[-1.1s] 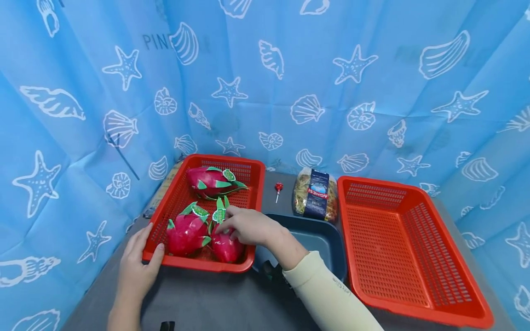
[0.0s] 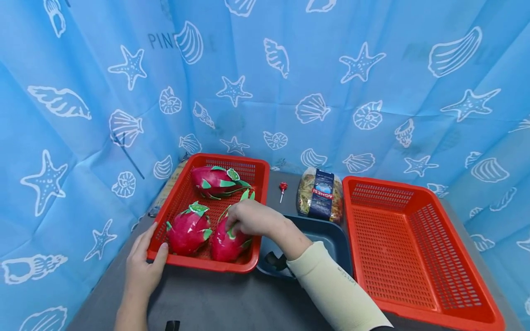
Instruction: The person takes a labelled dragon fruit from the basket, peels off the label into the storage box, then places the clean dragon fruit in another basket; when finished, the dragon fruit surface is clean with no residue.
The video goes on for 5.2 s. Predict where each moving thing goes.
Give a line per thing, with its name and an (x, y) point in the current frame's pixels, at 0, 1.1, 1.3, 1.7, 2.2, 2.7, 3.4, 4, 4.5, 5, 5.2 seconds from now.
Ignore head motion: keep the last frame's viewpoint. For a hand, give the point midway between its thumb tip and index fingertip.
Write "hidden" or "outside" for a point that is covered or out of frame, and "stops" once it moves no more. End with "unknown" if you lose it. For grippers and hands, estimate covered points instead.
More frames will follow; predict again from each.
pink dragon fruit: (229, 238) (247, 233) (265, 242) (291, 267) (300, 313) (283, 312) (281, 307) (281, 307) stops
left hand: (167, 233) (167, 233) (166, 233) (167, 233) (166, 233) (166, 232) (190, 240) (279, 294) (291, 302) stops
right hand: (232, 233) (264, 222) (285, 233) (313, 263) (314, 309) (291, 306) (291, 296) (289, 296) (289, 293) (318, 286) (315, 291)

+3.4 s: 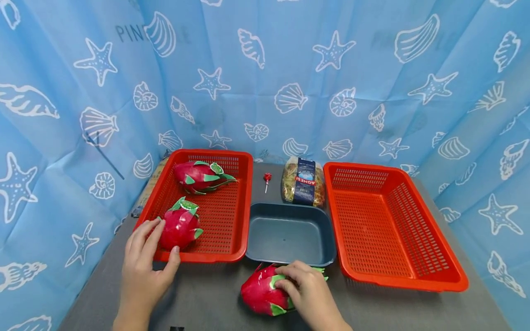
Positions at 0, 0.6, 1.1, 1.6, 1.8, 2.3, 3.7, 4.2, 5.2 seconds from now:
round green label: hidden hidden hidden (292, 277) (292, 277) (290, 278) (264, 235) (256, 246) (259, 248)
left hand: (177, 235) (268, 277) (281, 285) (280, 287) (280, 286) (277, 284) (272, 280) stops
right hand: (280, 279) (278, 279) (278, 277) (305, 268) (302, 273) (301, 272) (273, 236) (264, 248) (279, 239)

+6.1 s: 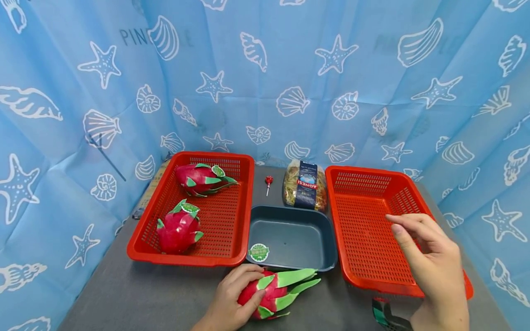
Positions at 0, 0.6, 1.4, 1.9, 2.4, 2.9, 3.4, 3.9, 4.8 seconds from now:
pink dragon fruit: (269, 293) (270, 295) (276, 294) (311, 274) (369, 246) (385, 259) (379, 266) (374, 263) (370, 261)
left hand: (272, 286) (272, 288) (275, 286) (309, 269) (366, 237) (394, 249) (387, 261) (384, 253) (224, 235)
right hand: (397, 223) (477, 240) (453, 259) (454, 258) (453, 260) stops

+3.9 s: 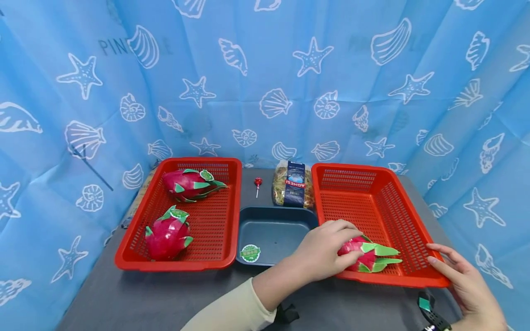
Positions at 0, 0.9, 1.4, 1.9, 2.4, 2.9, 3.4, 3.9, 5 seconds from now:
left hand: (368, 245) (210, 236) (127, 252) stops

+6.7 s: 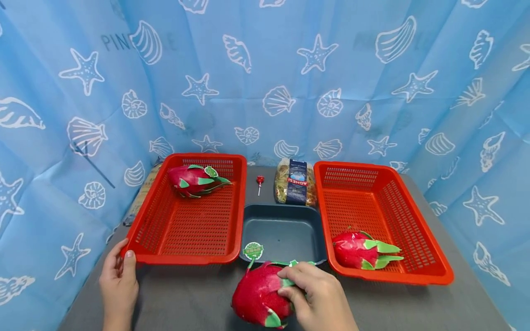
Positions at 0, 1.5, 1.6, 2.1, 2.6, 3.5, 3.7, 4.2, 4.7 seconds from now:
round green label: hidden hidden hidden hidden (291, 276) (293, 277) (294, 276) (285, 248) (278, 241)
left hand: (133, 244) (219, 266) (237, 274) (274, 291) (275, 294) (275, 295) (274, 296) stops
right hand: (280, 286) (280, 283) (279, 283) (278, 281) (293, 272) (304, 275) (305, 271) (295, 246) (287, 241)

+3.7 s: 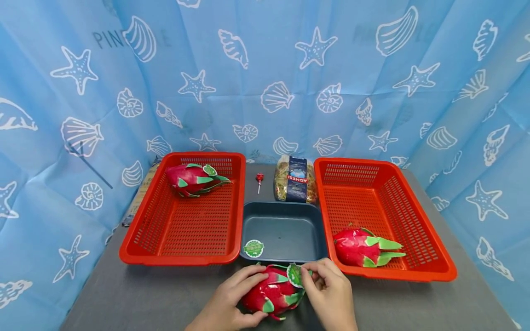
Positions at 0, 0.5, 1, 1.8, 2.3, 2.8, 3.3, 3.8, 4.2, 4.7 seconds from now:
round green label: (295, 275) (285, 248) (278, 240) (278, 248) stops
right hand: (306, 270) (295, 245) (287, 240) (284, 250) (283, 249) (286, 252) (285, 242) (298, 226) (353, 212) (435, 217)

